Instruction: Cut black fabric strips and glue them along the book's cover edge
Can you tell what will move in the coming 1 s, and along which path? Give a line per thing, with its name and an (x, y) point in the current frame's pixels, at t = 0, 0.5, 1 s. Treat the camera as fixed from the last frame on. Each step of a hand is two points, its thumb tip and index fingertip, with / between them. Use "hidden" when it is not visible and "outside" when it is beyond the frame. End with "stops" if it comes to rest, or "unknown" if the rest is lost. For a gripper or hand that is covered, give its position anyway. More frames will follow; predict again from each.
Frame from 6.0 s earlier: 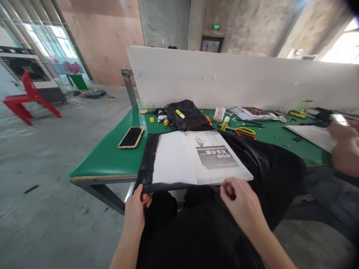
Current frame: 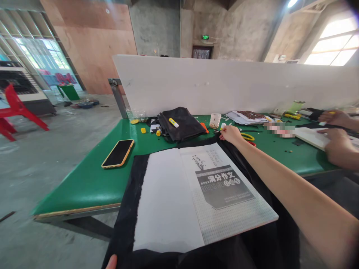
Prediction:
large black fabric sheet: (264, 194) (266, 193) (268, 184)
right hand: (221, 132)/(220, 135) (227, 143)/(220, 140) (270, 209)/(283, 237)

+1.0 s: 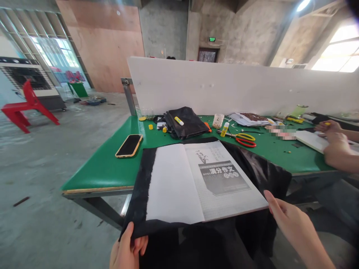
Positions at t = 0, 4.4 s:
large black fabric sheet: (261, 172) (267, 190)
right hand: (263, 196)/(273, 220) (225, 155)/(225, 151)

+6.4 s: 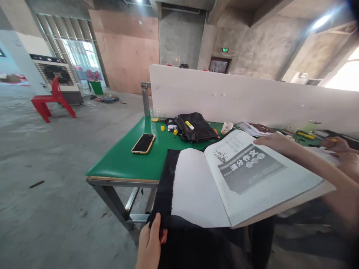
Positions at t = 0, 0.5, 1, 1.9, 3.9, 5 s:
white paperback book: (224, 182) (205, 166) (203, 179) (182, 182) (179, 180) (171, 183)
large black fabric sheet: (247, 239) (248, 231) (247, 230) (218, 186) (223, 175) (205, 175)
left hand: (159, 214)/(160, 241) (145, 219)/(149, 248) (145, 213)/(144, 237) (150, 211)/(154, 239) (146, 208)/(141, 212) (129, 209)/(139, 214)

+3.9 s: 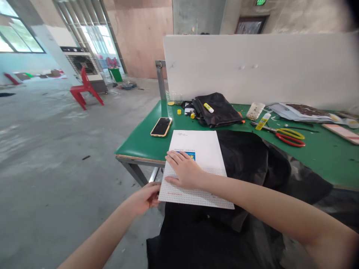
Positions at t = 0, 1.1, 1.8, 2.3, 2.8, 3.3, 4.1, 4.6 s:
white paperback book: (197, 164) (190, 166) (187, 160) (196, 147) (193, 148) (190, 149) (194, 148) (196, 147)
large black fabric sheet: (255, 164) (231, 162) (231, 170) (243, 166) (239, 166) (239, 166) (239, 167) (252, 166)
left hand: (166, 186)/(162, 189) (152, 186)/(160, 191) (159, 191)/(167, 184) (164, 171)/(170, 168) (164, 182)/(161, 191) (158, 196)/(163, 193) (170, 167)/(180, 168) (176, 167)/(181, 166)
right hand: (166, 179)/(167, 157) (164, 175)/(165, 154) (201, 194)/(190, 180) (200, 179)/(198, 160) (185, 175)/(180, 162) (181, 170)/(176, 160) (185, 175)/(183, 157) (215, 175)/(204, 163)

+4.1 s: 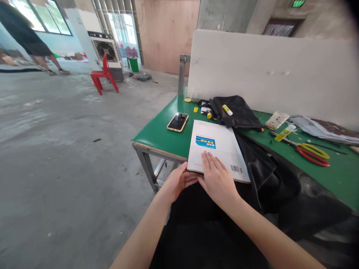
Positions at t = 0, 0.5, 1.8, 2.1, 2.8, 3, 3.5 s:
white paperback book: (216, 148) (218, 147) (235, 148) (238, 148) (224, 155) (220, 156) hidden
large black fabric sheet: (269, 176) (286, 177) (291, 190) (340, 204) (328, 198) (304, 193) (272, 190)
left hand: (189, 163)/(198, 166) (195, 164)/(199, 164) (209, 167)/(207, 160) (209, 165)/(208, 159) (190, 179)/(182, 168) (187, 176)/(178, 170) unknown
right hand: (202, 173)/(202, 155) (233, 178)/(223, 165) (283, 219)/(289, 217) unknown

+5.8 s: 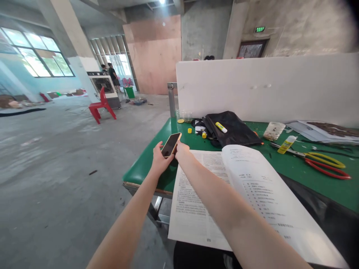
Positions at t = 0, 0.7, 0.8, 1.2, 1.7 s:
right hand: (177, 139)/(175, 140) (178, 133)/(176, 136) (182, 129)/(180, 132) (209, 191)/(207, 186) (180, 151)/(175, 150)

